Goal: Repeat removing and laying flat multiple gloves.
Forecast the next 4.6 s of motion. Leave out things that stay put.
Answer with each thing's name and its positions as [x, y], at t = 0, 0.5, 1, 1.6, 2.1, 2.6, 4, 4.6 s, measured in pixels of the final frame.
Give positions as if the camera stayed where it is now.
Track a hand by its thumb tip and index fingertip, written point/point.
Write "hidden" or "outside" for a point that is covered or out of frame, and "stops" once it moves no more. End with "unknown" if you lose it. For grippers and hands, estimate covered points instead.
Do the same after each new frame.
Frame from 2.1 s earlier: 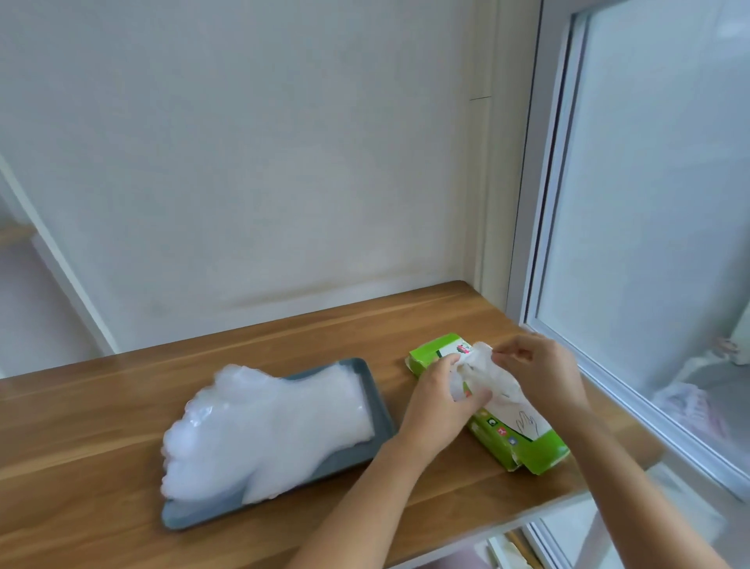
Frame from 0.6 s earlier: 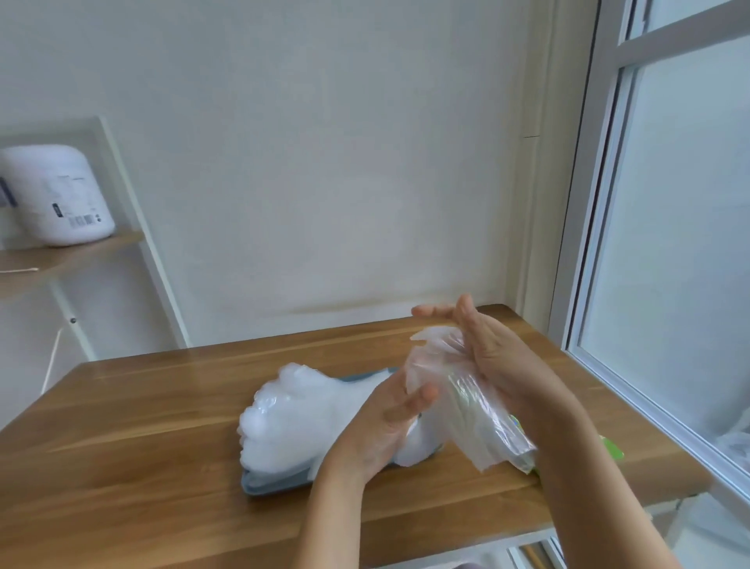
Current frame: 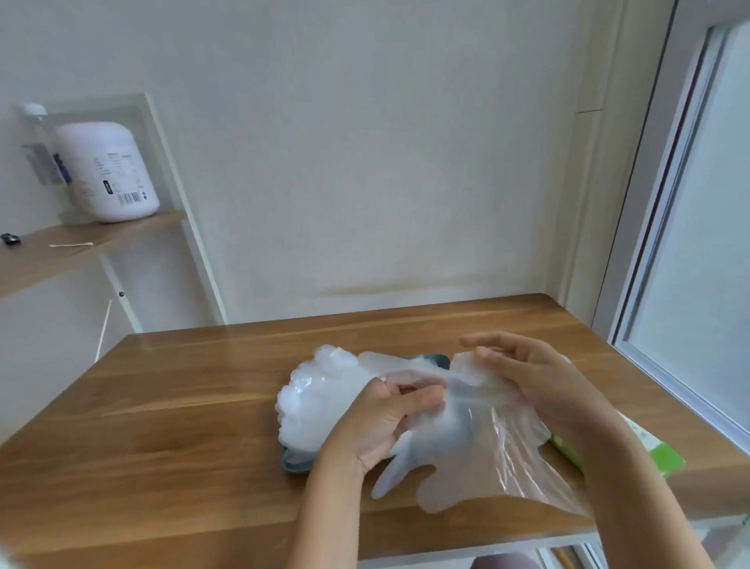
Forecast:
clear plastic glove: [469, 434] [406, 405] [357, 333] [365, 395] [372, 402] [366, 400] [377, 405] [359, 404]
green glove box: [615, 436] [615, 436] [615, 436] [615, 436] [615, 436] [615, 436] [615, 436] [595, 438]
left hand: [446, 397]/[452, 387] [385, 371]/[382, 371] [330, 334]/[316, 333] [306, 385]/[312, 390] [349, 366]/[372, 357] [356, 397]/[381, 402] [379, 429]/[364, 391] [595, 416]/[546, 369]
right hand: [473, 351]/[457, 342] [436, 374]/[450, 382] [390, 298]/[392, 292] [407, 394]/[399, 388] [407, 401]/[398, 393] [371, 420]/[379, 407] [407, 421]/[412, 374] [563, 386]/[595, 409]

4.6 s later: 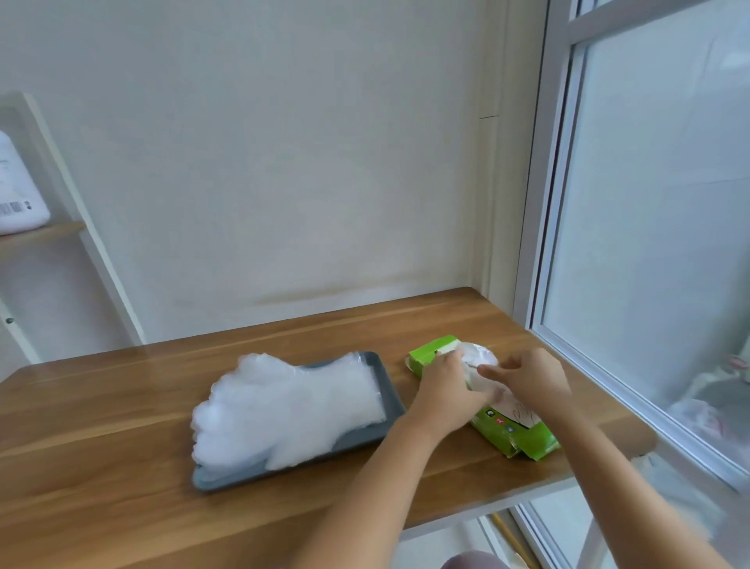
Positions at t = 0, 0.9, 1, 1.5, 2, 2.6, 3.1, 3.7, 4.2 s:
clear plastic glove: [478, 366] [508, 354] [502, 369] [463, 402] [342, 418] [274, 345] [291, 363] [286, 404] [303, 408]
green glove box: [492, 408] [490, 400] [476, 397] stops
left hand: [503, 391]/[463, 354] [444, 375]/[456, 348] [426, 339]/[448, 336] [423, 359]/[425, 357] [321, 357]/[325, 362] [221, 318]/[230, 320] [242, 394]/[245, 389] [182, 413]/[222, 389] [301, 383]/[309, 361]
right hand: [478, 368]/[505, 385] [481, 285]/[482, 277] [473, 297]/[466, 291] [406, 356]/[396, 325] [374, 346]/[384, 354] [336, 316]/[326, 313] [357, 357]/[354, 358] [357, 392]/[355, 392] [350, 398]/[352, 394]

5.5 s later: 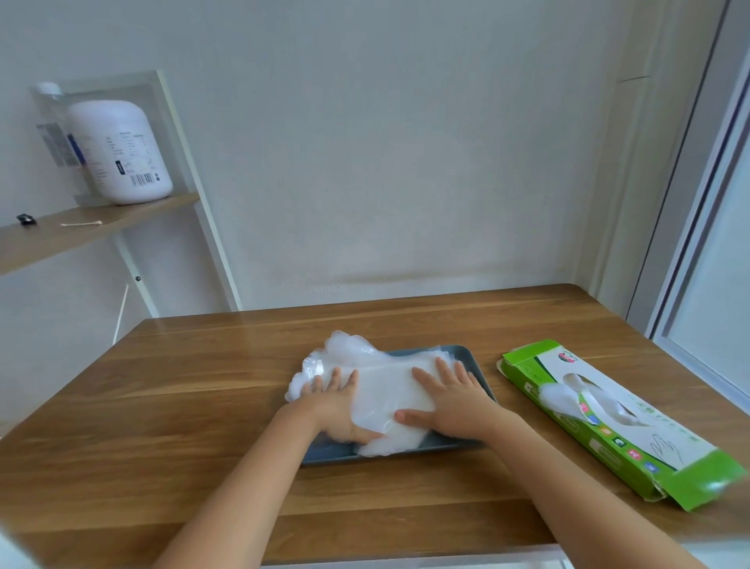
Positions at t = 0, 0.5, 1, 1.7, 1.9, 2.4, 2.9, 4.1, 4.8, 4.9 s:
clear plastic glove: hidden hidden hidden hidden hidden hidden [628, 399] [598, 398] [627, 398] [620, 398]
green glove box: [609, 419] [609, 419] [627, 419] [633, 437] [632, 437] [624, 437] [625, 434] [613, 442] [620, 442] [623, 445]
left hand: [379, 436]/[355, 365] [504, 372]/[500, 343] [556, 368]/[555, 351] [576, 385]/[578, 391] [570, 383]/[574, 388] [579, 375]/[584, 400] [575, 380]/[567, 376] [594, 387]/[585, 376] [587, 390]/[604, 404] [603, 404]/[605, 428]
right hand: [396, 413]/[413, 365] [548, 389]/[557, 364] [577, 381]/[574, 391] [584, 393]/[592, 385] [598, 368]/[605, 377] [573, 380]/[572, 384] [660, 365]/[655, 374] [588, 405]/[607, 413] [637, 374]/[643, 389] [603, 399]/[629, 398]

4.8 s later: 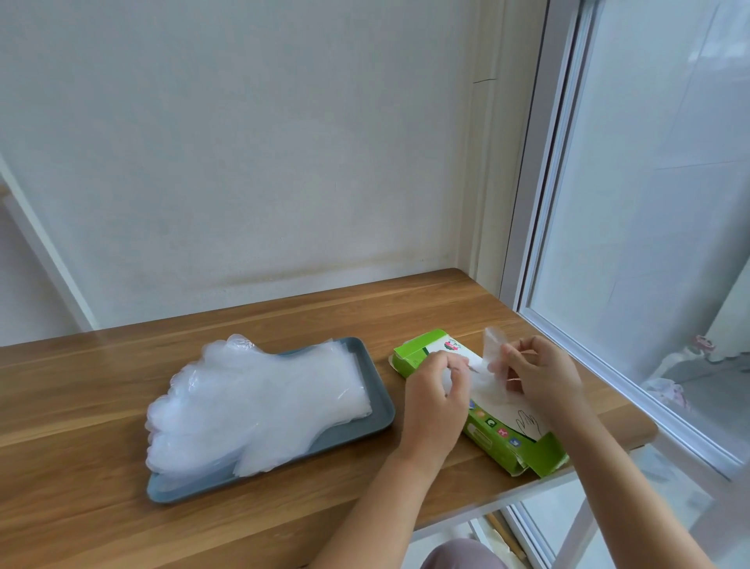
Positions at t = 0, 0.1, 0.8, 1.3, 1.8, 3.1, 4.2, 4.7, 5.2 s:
clear plastic glove: [492, 366] [486, 367] [509, 347] [446, 398] [279, 327] [268, 399] [267, 400] [258, 406] [258, 406]
left hand: [459, 364]/[472, 375] [472, 375]/[475, 396] [458, 374]/[469, 369] [439, 371]/[437, 354] [227, 313]/[224, 316] [270, 370]/[278, 350] [296, 442]/[247, 378] [404, 360]/[397, 320] [432, 372]/[434, 341]
right hand: [498, 343]/[504, 356] [473, 370]/[494, 366] [484, 263]/[476, 278] [396, 356]/[397, 344] [328, 260]/[315, 265] [287, 414]/[290, 419] [293, 403]/[311, 363] [448, 360]/[449, 355] [451, 371]/[450, 375]

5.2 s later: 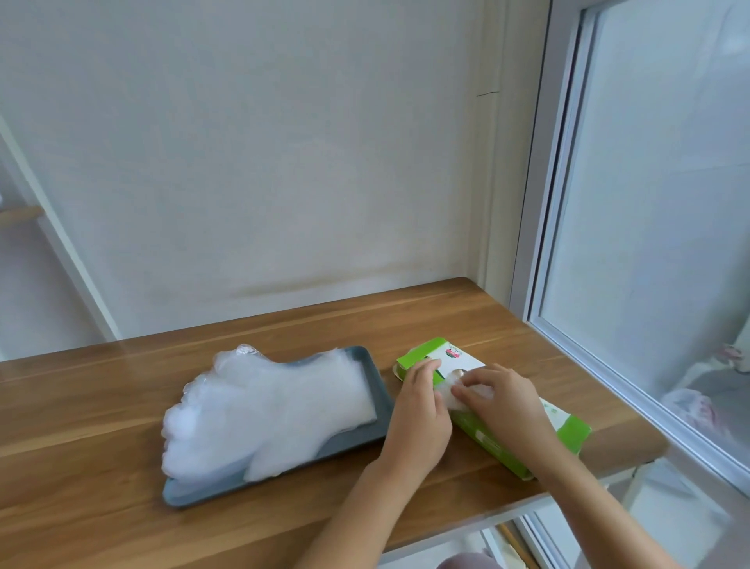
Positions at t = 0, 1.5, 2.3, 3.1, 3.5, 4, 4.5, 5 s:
clear plastic glove: hidden [503, 351] [508, 400] [301, 313] [264, 333] [262, 409] [269, 408] [263, 405]
green glove box: [490, 408] [498, 400] [467, 409] stops
left hand: [436, 383]/[437, 351] [504, 421]/[492, 430] [472, 367]/[468, 360] [250, 286]/[263, 302] [188, 363]/[230, 318] [186, 431]/[227, 392] [240, 374]/[266, 355] [308, 442]/[284, 384]
right hand: [454, 382]/[455, 386] [540, 283]/[537, 291] [389, 300]/[390, 307] [326, 262]/[320, 261] [290, 356]/[291, 354] [316, 449]/[302, 441] [275, 474]/[279, 426] [279, 402]/[271, 384]

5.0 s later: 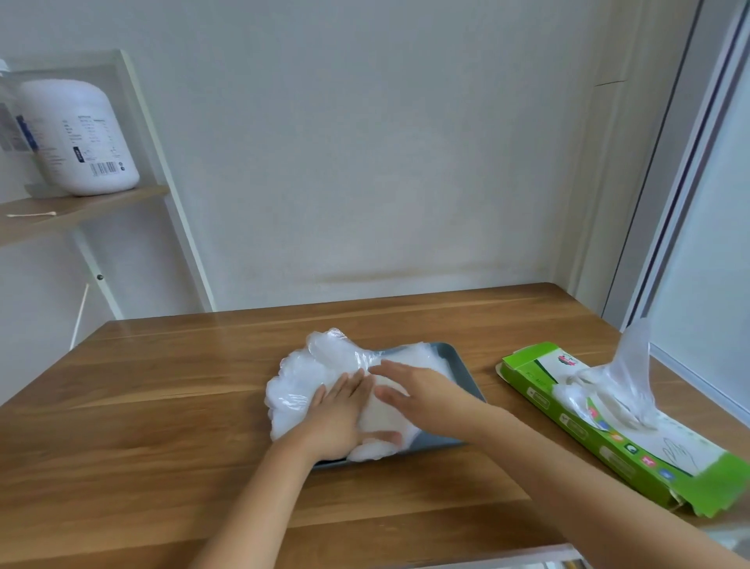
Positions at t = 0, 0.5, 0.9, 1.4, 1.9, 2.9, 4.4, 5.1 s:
clear plastic glove: [357, 389] [365, 389] [341, 396] stops
clear plastic glove: [627, 375] [627, 375] [627, 375] [627, 375] [683, 380] [674, 390] [645, 367] outside
green glove box: [615, 425] [615, 425] [615, 425] [631, 416] [626, 424] [625, 427] [616, 428] [658, 454]
left hand: [400, 432]/[371, 372] [389, 420]/[351, 369] [505, 351]/[502, 332] [585, 391]/[588, 388] [621, 426]/[590, 383] [602, 409]/[594, 393] [608, 420]/[577, 374] [574, 352]/[451, 258]
right hand: [377, 389]/[365, 370] [393, 390]/[414, 346] [551, 369]/[565, 359] [600, 405]/[598, 402] [659, 399]/[663, 395] [635, 399]/[615, 392] [621, 344]/[606, 362] [569, 282]/[633, 378]

